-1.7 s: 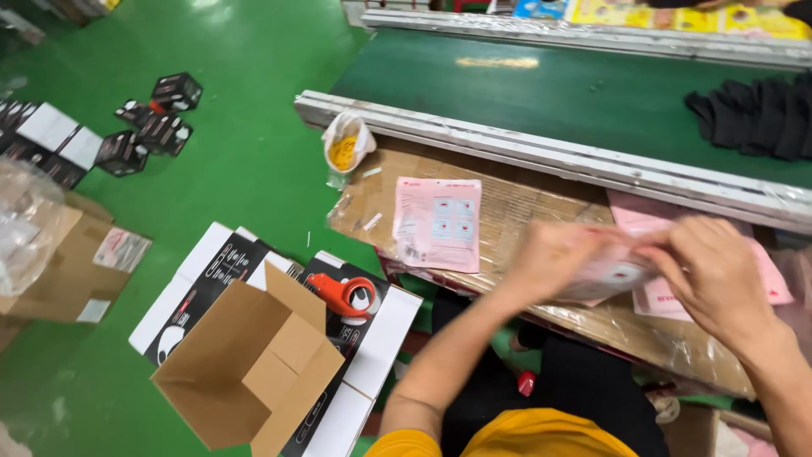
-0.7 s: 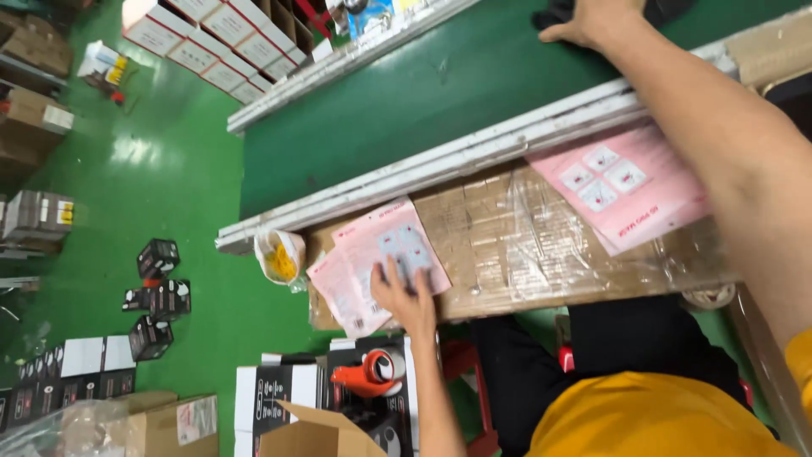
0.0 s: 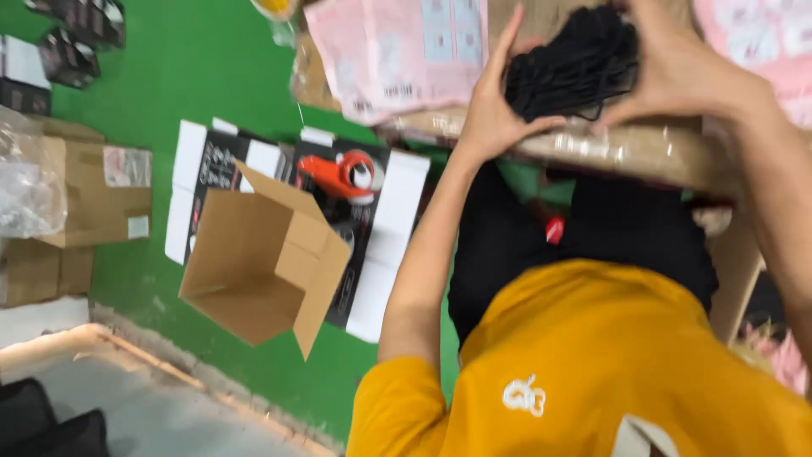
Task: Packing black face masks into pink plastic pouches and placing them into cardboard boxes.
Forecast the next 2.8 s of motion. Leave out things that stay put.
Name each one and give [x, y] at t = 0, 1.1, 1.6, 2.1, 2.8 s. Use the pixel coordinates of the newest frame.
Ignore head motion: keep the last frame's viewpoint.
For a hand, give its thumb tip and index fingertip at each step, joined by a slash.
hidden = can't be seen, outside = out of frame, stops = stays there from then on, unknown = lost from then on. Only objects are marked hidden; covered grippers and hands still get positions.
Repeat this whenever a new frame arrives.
stack of black face masks: [574, 66] [572, 37] [576, 50] outside [559, 44]
left hand: [564, 111]/[522, 13] [543, 61]/outside [540, 59]/outside [423, 83]/[431, 11] [564, 67]/[529, 4]

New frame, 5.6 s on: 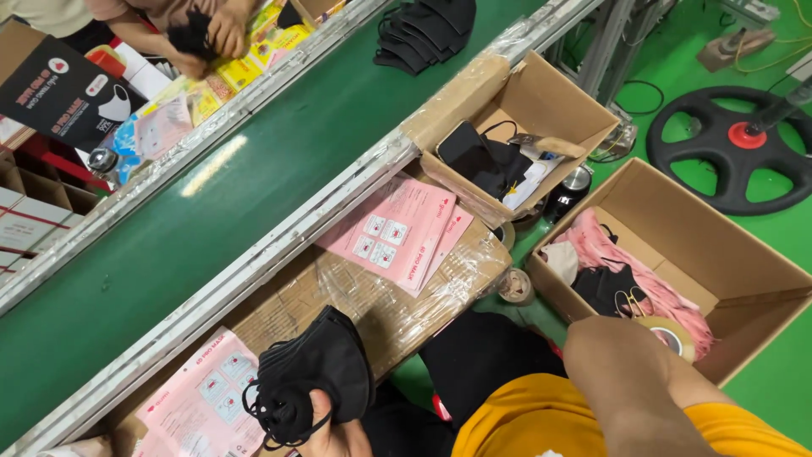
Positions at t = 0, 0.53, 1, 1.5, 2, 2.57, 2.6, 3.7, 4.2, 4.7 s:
pink plastic pouch: [391, 232] [391, 232] [391, 232] [391, 232] [391, 232] [398, 242] [395, 240] [346, 330] [338, 345] [351, 361]
stack of black face masks: hidden [313, 374] [327, 359] [367, 350] [407, 341] [485, 216] [477, 216] [348, 313] hidden hidden
crumpled white cloth: hidden [584, 302] [531, 131] hidden hidden hidden hidden [467, 239] stops
right hand: [722, 152]/[719, 130] [584, 36]/[578, 16] [542, 143]/[520, 116] [397, 362]/[350, 281] [420, 333]/[395, 293] [480, 251]/[477, 210] [472, 248]/[469, 210] [366, 332]/[340, 312] [323, 346]/[305, 334] [330, 359]/[330, 347]

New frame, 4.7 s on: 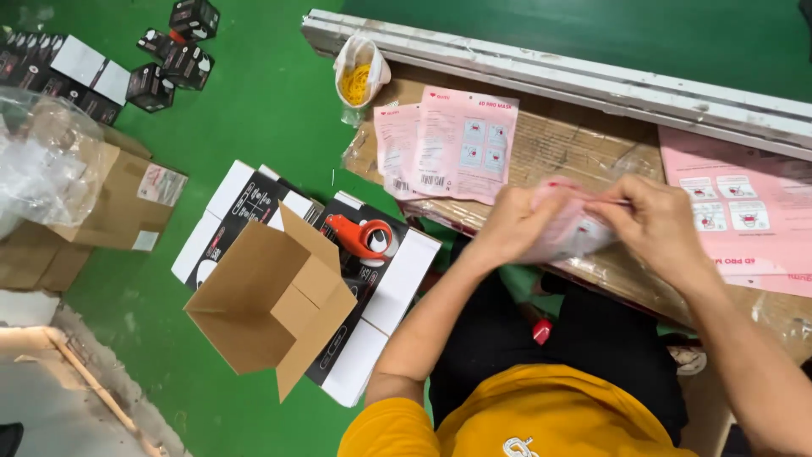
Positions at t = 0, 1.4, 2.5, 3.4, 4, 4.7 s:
pink plastic pouch: [567, 226] [476, 165] stops
pink plastic pouch: [742, 209] [742, 209] [724, 218] [744, 223] [742, 256] [671, 259]
stack of black face masks: hidden [562, 208] outside outside [787, 266] hidden
left hand: [564, 200]/[571, 199] [555, 246]/[521, 162] [772, 259]/[780, 253] [733, 205]/[745, 185] [739, 266]/[748, 188] [704, 238]/[722, 213]
right hand: [589, 210]/[596, 203] [563, 246]/[596, 163] outside outside [785, 300]/[783, 252] [735, 272]/[697, 252]

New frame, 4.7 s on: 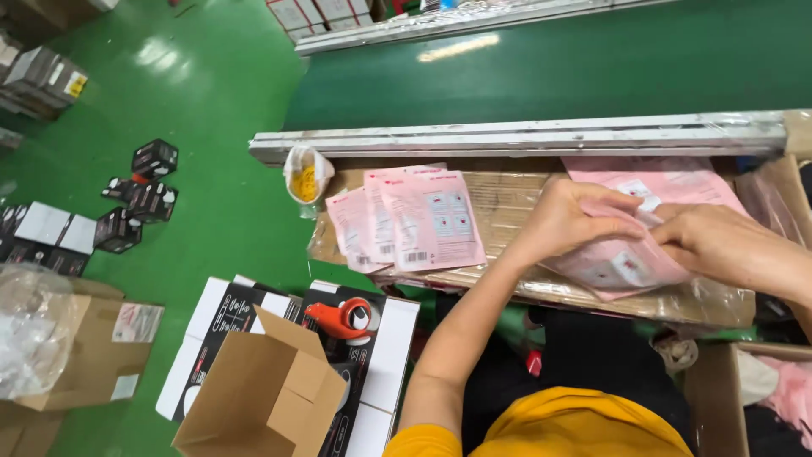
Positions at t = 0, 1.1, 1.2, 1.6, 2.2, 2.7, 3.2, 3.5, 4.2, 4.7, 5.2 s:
pink plastic pouch: [615, 254] [552, 236] [540, 230] [471, 231] [449, 207] [446, 222] stops
stack of black face masks: hidden hidden hidden outside outside [611, 130] [516, 238] [502, 248] [538, 263] [564, 276] outside
single black face mask: hidden hidden hidden hidden hidden [584, 53] [566, 71] [559, 79] hidden hidden hidden
left hand: [628, 228]/[635, 204] [536, 191]/[544, 190] [515, 178]/[520, 176] [505, 241]/[492, 216] [466, 224]/[444, 196] [573, 185]/[523, 99] [500, 259]/[489, 239] [485, 271]/[478, 245] [535, 288]/[528, 244] [555, 292]/[566, 265] [702, 242]/[709, 228]
right hand: [671, 253]/[635, 243] [602, 218]/[612, 212] [595, 205]/[598, 203] [512, 185]/[503, 165] outside [624, 146]/[593, 114] unknown

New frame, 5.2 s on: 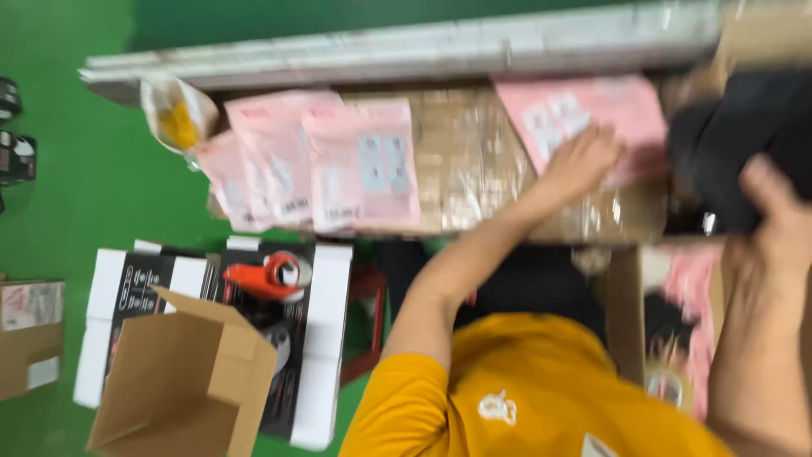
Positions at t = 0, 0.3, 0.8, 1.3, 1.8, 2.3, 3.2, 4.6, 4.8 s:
pink plastic pouch: [304, 148] [304, 148] [304, 148] [304, 148] [304, 148] [304, 148] [304, 148] [307, 184] [196, 295]
pink plastic pouch: [363, 165] [363, 165] [363, 165] [363, 165] [363, 165] [363, 165] [363, 165] [329, 207] [219, 335]
pink plastic pouch: [584, 124] [574, 123] [574, 165] [557, 193] [541, 183] [545, 143] [359, 145] [347, 232] [206, 349]
stack of black face masks: [749, 146] [681, 158] [635, 132] [605, 150] hidden hidden hidden hidden hidden
left hand: [612, 167]/[619, 152] [624, 160]/[621, 134] [608, 137]/[604, 46] [581, 183]/[582, 81] [545, 166]/[546, 139] [523, 159]/[526, 146] [363, 173]/[304, 156] [348, 241]/[294, 234] [283, 360]/[219, 374]
right hand: [748, 174]/[759, 145] [662, 174]/[688, 144] [649, 156]/[667, 99] [620, 176]/[629, 145] [578, 176]/[570, 130] [578, 159]/[579, 149] [382, 161]/[399, 122] [376, 185]/[351, 147] [270, 280]/[218, 257]

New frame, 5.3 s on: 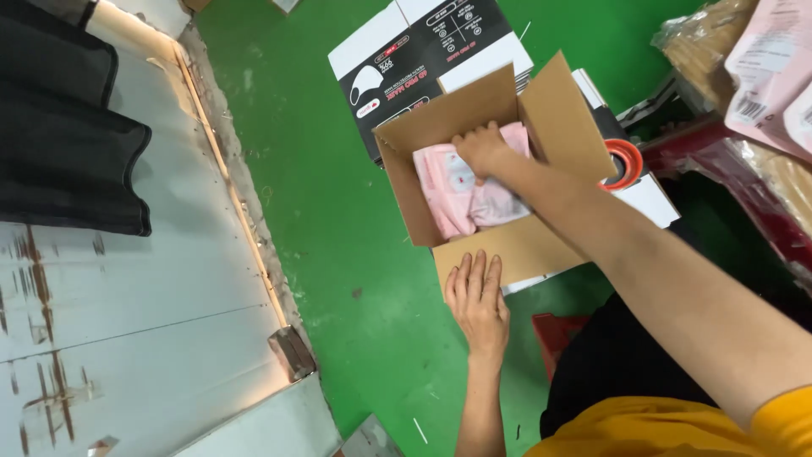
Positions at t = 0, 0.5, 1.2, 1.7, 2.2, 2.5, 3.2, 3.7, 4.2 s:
pink plastic pouch: [761, 70] [761, 70] [778, 155] hidden hidden hidden hidden hidden hidden
pink plastic pouch: [799, 108] [799, 108] [810, 50] [493, 171] [509, 175] [519, 177] [544, 183] stops
pink plastic pouch: [488, 184] [537, 148] [537, 148] hidden hidden hidden hidden hidden hidden
left hand: [494, 283]/[496, 258] [737, 234]/[717, 184] [792, 113]/[728, 67] [504, 284]/[439, 284] [739, 251]/[765, 234] outside outside outside outside
right hand: [480, 192]/[463, 155] [700, 142]/[715, 117] outside [483, 178]/[451, 133] unknown

